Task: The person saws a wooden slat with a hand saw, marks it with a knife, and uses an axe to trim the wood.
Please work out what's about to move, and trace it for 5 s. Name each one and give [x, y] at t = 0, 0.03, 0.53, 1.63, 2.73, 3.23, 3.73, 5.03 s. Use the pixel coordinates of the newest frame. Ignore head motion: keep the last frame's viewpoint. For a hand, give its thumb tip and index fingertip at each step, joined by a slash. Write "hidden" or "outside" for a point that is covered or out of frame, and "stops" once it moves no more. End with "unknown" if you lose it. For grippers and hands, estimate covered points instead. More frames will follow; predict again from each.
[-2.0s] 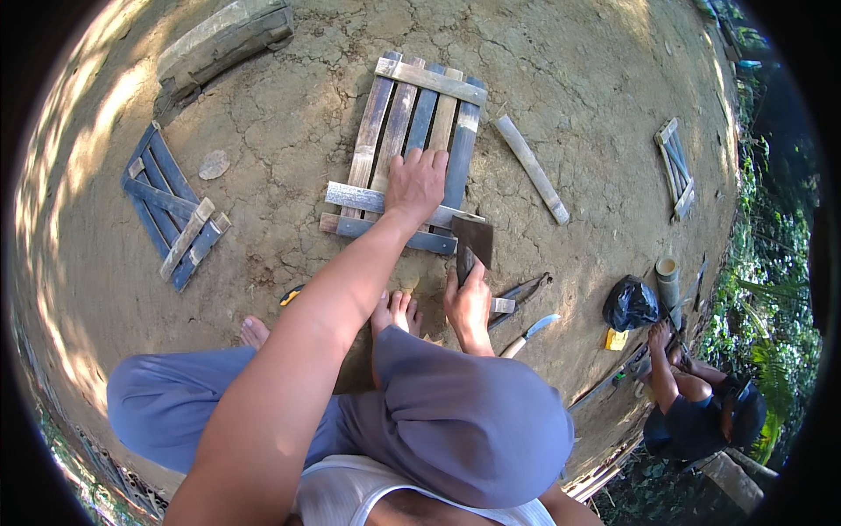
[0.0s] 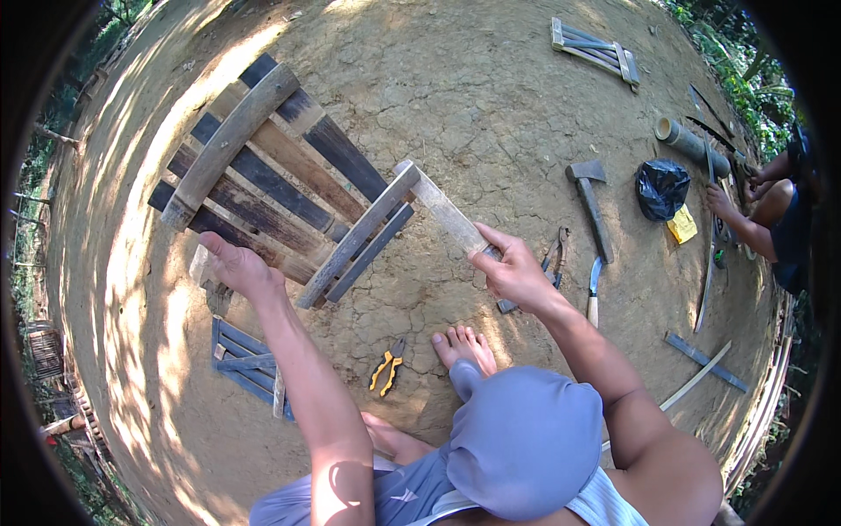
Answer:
five-slat bamboo panel with crosspieces: [282, 181] [282, 182] [375, 215] stops
pale loose bamboo slat: [447, 213] [444, 216] [523, 170] [507, 161] [500, 168] stops
left hand: [202, 236]/[226, 224] [200, 236]/[226, 225] [303, 214]/[329, 218] [336, 255]/[339, 259] [366, 283]/[374, 289] [352, 283]/[354, 280] [372, 273]/[369, 271] [374, 277]/[370, 273]
right hand: [469, 262]/[468, 231] [470, 260]/[469, 230] [535, 199]/[544, 181] [521, 199]/[526, 175] [401, 266]/[393, 252] [399, 265]/[389, 253] [399, 265]/[387, 254] [593, 209]/[608, 201]

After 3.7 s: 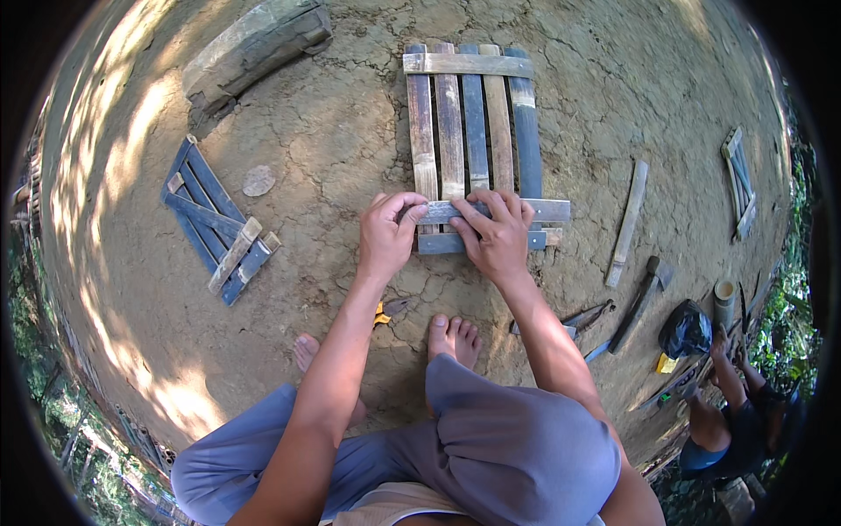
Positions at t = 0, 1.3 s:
right hand: [459, 222]/[457, 202] [634, 295]/[648, 298]

